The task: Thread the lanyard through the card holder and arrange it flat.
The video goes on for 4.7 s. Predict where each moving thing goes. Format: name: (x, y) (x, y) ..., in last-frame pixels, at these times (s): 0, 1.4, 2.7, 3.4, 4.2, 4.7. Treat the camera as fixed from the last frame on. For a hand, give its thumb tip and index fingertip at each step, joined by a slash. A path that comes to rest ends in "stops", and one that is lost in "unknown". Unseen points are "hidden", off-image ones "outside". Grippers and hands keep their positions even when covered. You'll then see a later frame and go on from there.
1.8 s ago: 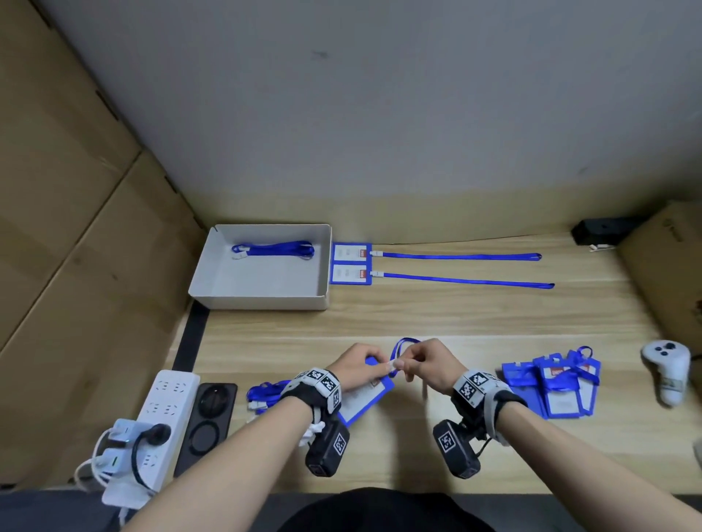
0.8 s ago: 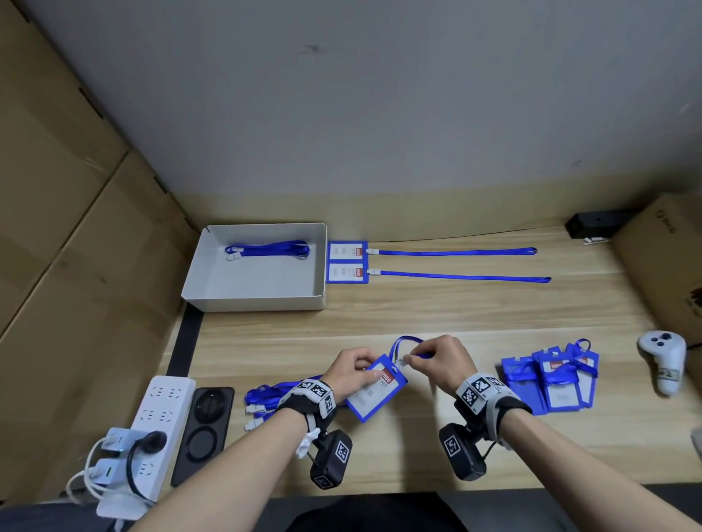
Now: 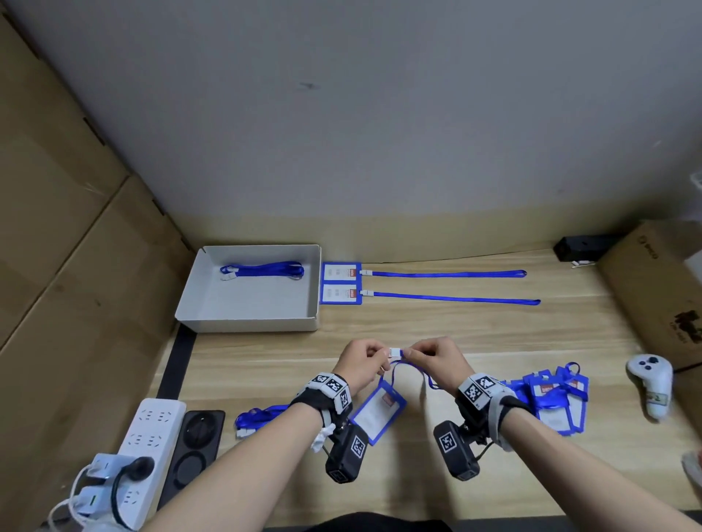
blue lanyard: (412, 362) (390, 365) (353, 326) (264, 263) (264, 274) (264, 274)
left hand: (385, 351)/(390, 359) (356, 366)/(355, 373) (311, 327)/(307, 332) (212, 260)/(223, 258) (246, 270)/(253, 267) (263, 374)/(265, 379)
right hand: (404, 351)/(406, 364) (416, 361)/(423, 371) (400, 321)/(402, 328) (301, 257)/(291, 255) (309, 289)/(295, 290) (294, 393)/(282, 394)

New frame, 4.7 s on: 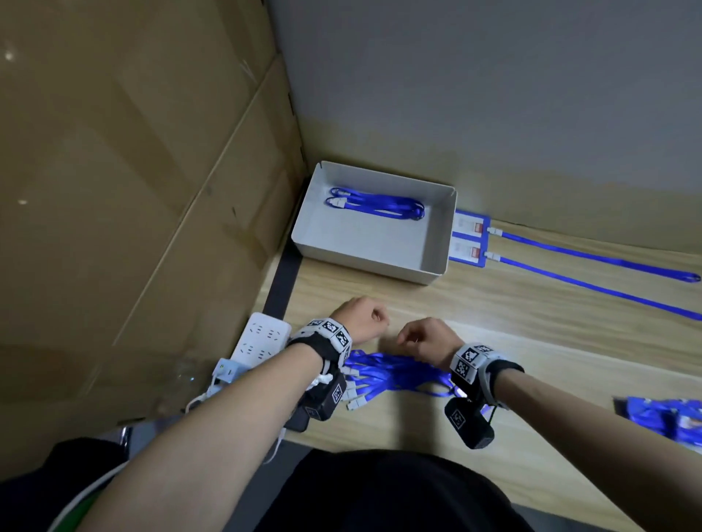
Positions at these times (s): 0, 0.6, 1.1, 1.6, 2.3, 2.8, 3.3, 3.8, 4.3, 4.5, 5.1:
blue lanyard with white clip: hidden (382, 371) (391, 368) (443, 321) (604, 340) (624, 391) (644, 405) (671, 386) (691, 392) (691, 391) (687, 387)
left hand: (385, 324)/(385, 329) (363, 380)/(370, 382) (375, 377)/(378, 381) (417, 325)/(408, 337) (519, 338)/(517, 345) (565, 372)/(562, 370) (589, 375)/(585, 376) (560, 363)/(563, 363) (588, 370)/(588, 363) (579, 362)/(585, 360) (581, 358)/(576, 342)
right hand: (409, 349)/(400, 348) (399, 384)/(396, 377) (400, 369)/(403, 368) (455, 325)/(464, 330) (635, 338)/(636, 355) (640, 371)/(630, 361) (614, 381)/(605, 394) (603, 373)/(605, 388) (600, 358)/(602, 384) (596, 363)/(600, 379) (593, 362)/(581, 367)

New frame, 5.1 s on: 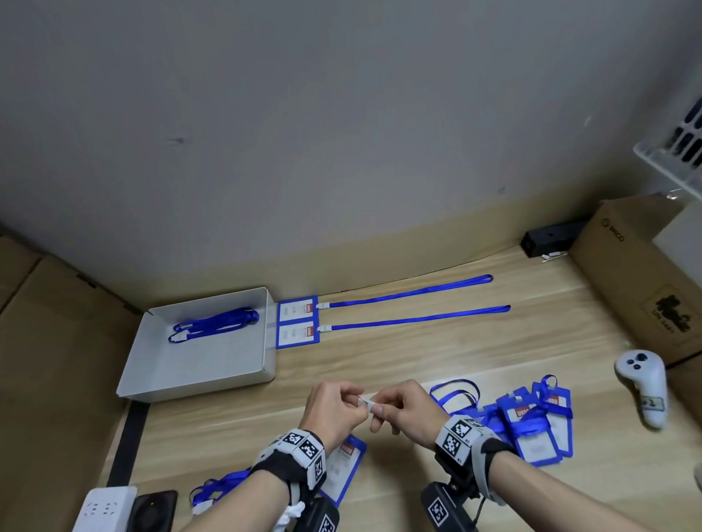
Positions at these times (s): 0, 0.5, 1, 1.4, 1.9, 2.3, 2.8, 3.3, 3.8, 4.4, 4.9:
blue card holder: (342, 466) (342, 466) (352, 461) (349, 443) (348, 436) (343, 417) (341, 404) (332, 391) (296, 362) stops
blue lanyard with white clip: (453, 392) (447, 392) (445, 384) (450, 384) (453, 386) (451, 383) (450, 379) (443, 373) (416, 363) (380, 346) (424, 345)
left hand: (364, 404)/(364, 389) (359, 429)/(351, 414) (345, 459)/(339, 441) (340, 432)/(347, 428) (343, 421)/(349, 415) (338, 399)/(344, 395) (337, 389)/(342, 381) (325, 377)/(331, 368) (304, 380)/(308, 353) (316, 391)/(313, 359) (315, 385)/(310, 360)
right hand: (372, 404)/(365, 414) (366, 420)/(374, 429) (368, 422)/(372, 426) (369, 415)/(372, 423) (385, 422)/(377, 421) (356, 410)/(372, 408) (372, 389)/(368, 393) (352, 382)/(352, 388) (315, 357)/(317, 369) (385, 348)/(385, 356) (447, 330)/(445, 336)

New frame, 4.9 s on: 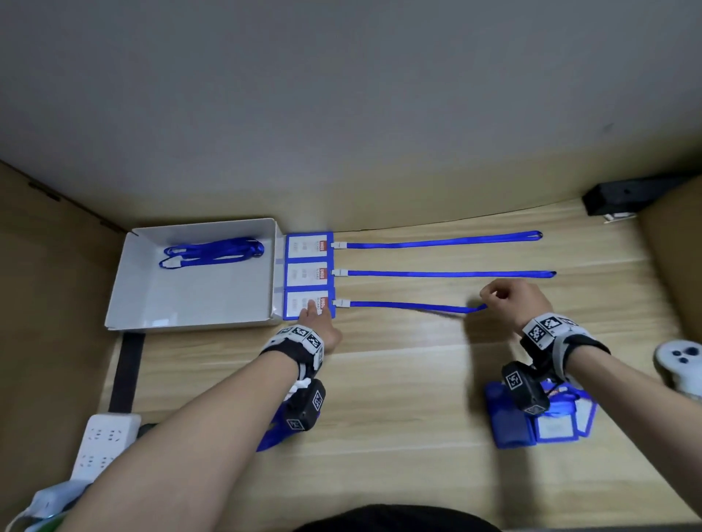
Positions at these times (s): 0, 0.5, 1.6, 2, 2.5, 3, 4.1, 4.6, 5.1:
blue lanyard with white clip: (455, 309) (447, 307) (429, 302) (440, 305) (445, 307) stops
left hand: (329, 337)/(323, 306) (330, 335)/(323, 305) (331, 332)/(325, 306) (329, 332)/(326, 307) (332, 326)/(326, 304) (424, 342)/(423, 302) (435, 340)/(421, 298) (435, 340)/(425, 300) (438, 340)/(427, 300)
right hand: (486, 297)/(482, 303) (359, 302)/(358, 298) (429, 302)/(431, 313) (444, 304)/(448, 313) (449, 306)/(455, 312) (450, 308)/(454, 311) (524, 294)/(531, 303) (559, 296)/(560, 303) (578, 307)/(569, 313)

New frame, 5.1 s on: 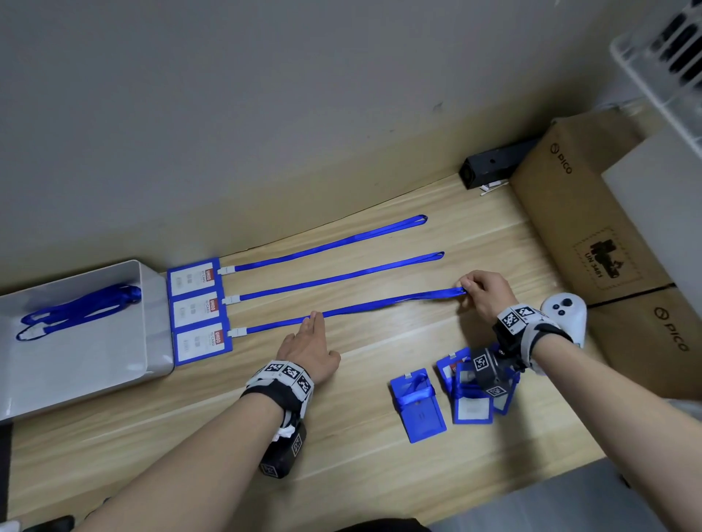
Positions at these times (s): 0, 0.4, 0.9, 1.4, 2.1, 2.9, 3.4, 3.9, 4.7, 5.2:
blue card holder: (418, 406) (418, 406) (418, 406) (418, 412) (277, 452) (233, 433) (233, 447) (249, 466) (239, 489) (243, 469)
blue lanyard: (415, 393) (415, 393) (415, 393) (411, 394) (276, 437) (250, 425) (287, 428) (316, 415) (314, 485) (298, 477)
left hand: (332, 351)/(319, 310) (330, 350)/(320, 311) (328, 335)/(324, 324) (373, 400)/(376, 393) (249, 434)/(261, 437) (204, 436)/(203, 430) (203, 451)/(205, 451) (221, 460)/(233, 452) (250, 471)/(242, 485) (249, 442)/(244, 446)
right hand: (465, 282)/(457, 290) (466, 289)/(449, 288) (462, 286)/(444, 278) (416, 387)/(397, 377) (290, 428)/(284, 432) (217, 409)/(224, 413) (293, 402)/(302, 414) (317, 421)/(307, 399) (276, 450)/(273, 465) (241, 454)/(249, 463)

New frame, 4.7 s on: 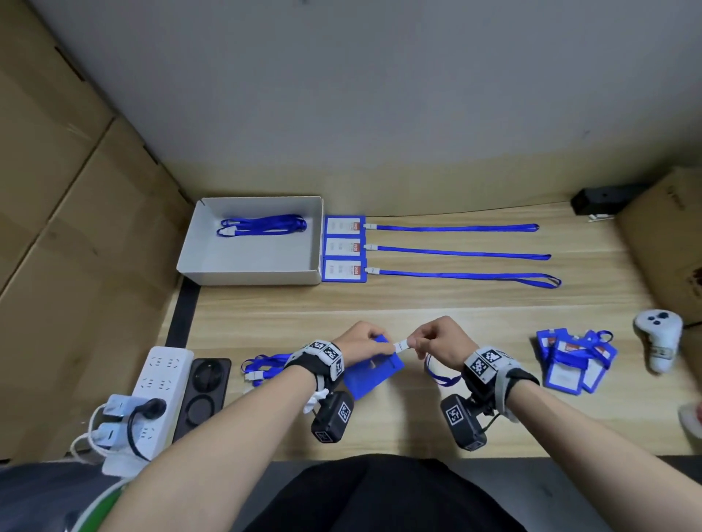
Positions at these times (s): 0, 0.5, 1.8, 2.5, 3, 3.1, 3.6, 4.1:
blue lanyard: (439, 375) (431, 361) (438, 354) (333, 274) (389, 309) (397, 313) (417, 311) (421, 324)
left hand: (393, 349)/(390, 354) (394, 331)/(389, 333) (394, 323)/(398, 323) (299, 274)/(305, 276) (353, 313)/(356, 315) (366, 317)/(369, 312) (389, 307)/(394, 289) (378, 323)/(378, 332)
right hand: (412, 344)/(411, 351) (396, 331)/(401, 337) (409, 321)/(415, 330) (350, 271)/(347, 285) (407, 310)/(412, 325) (418, 319)/(430, 331) (436, 326)/(446, 339) (445, 327)/(465, 341)

